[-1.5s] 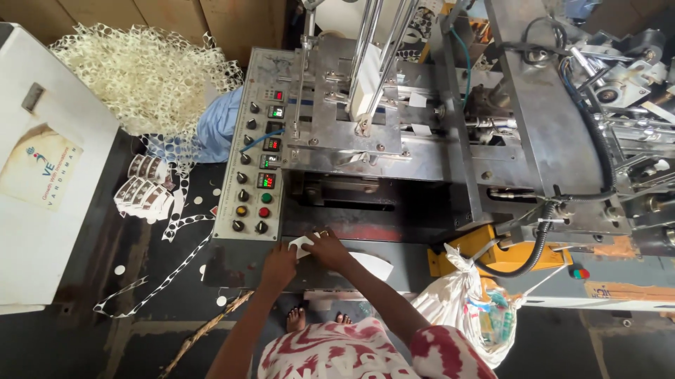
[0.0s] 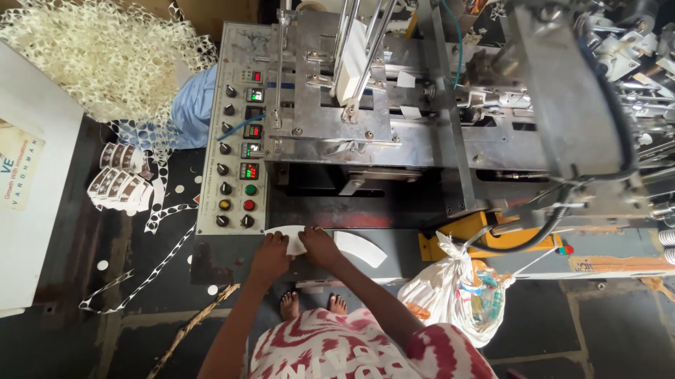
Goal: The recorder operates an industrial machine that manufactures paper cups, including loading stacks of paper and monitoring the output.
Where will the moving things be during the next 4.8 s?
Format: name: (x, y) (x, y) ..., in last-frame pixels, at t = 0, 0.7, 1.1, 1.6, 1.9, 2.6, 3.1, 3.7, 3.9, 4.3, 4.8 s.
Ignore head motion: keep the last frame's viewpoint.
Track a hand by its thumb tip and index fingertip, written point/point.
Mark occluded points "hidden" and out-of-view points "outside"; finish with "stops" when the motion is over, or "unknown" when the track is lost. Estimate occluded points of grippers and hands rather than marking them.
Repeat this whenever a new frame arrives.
stack of white paper cup blanks: (294, 242) (310, 269) (335, 258) (369, 243) hidden hidden hidden hidden hidden hidden hidden
stack of white paper cup blanks: (283, 233) (283, 233) (283, 233) (283, 233) (297, 234) (282, 251) (289, 249) (288, 255) (293, 259) (297, 279) (325, 278)
left hand: (292, 258)/(286, 242) (301, 283)/(300, 265) (312, 269)/(315, 256) (364, 243)/(358, 224) (311, 248)/(291, 216) (285, 272)/(287, 252) (294, 269)/(294, 250) (301, 277)/(293, 256) (299, 278)/(295, 260) (297, 285)/(297, 266) (318, 278)/(320, 258)
right hand: (308, 247)/(302, 233) (320, 280)/(319, 265) (333, 265)/(346, 244) (379, 247)/(392, 235) (322, 238)/(324, 219) (314, 271)/(307, 249) (322, 272)/(314, 249) (315, 281)/(314, 253) (321, 280)/(317, 254) (323, 284)/(318, 263) (343, 256)/(347, 253)

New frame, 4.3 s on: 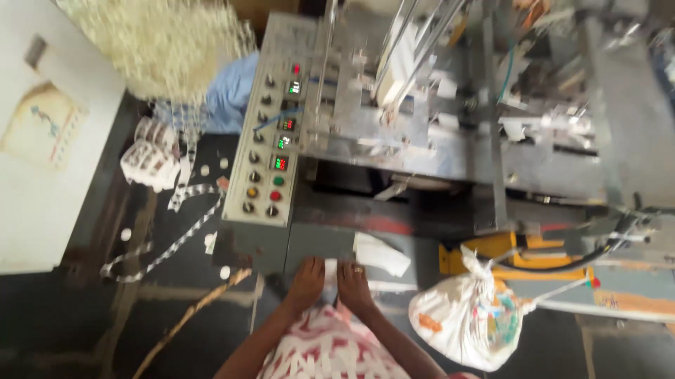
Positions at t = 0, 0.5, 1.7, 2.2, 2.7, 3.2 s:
stack of white paper cup blanks: (330, 271) (364, 265) hidden hidden hidden hidden
stack of white paper cup blanks: (381, 255) (381, 255) (386, 273) (380, 252) (382, 240) hidden
left hand: (319, 277)/(321, 258) (342, 273)/(346, 253) (364, 259)/(374, 251) (359, 252)/(367, 240) (364, 246)/(366, 235) outside
right hand: (344, 279)/(342, 258) (371, 254)/(375, 251) (391, 281)/(399, 269) (397, 263)/(401, 249) (406, 252)/(416, 241) (419, 250)/(421, 243)

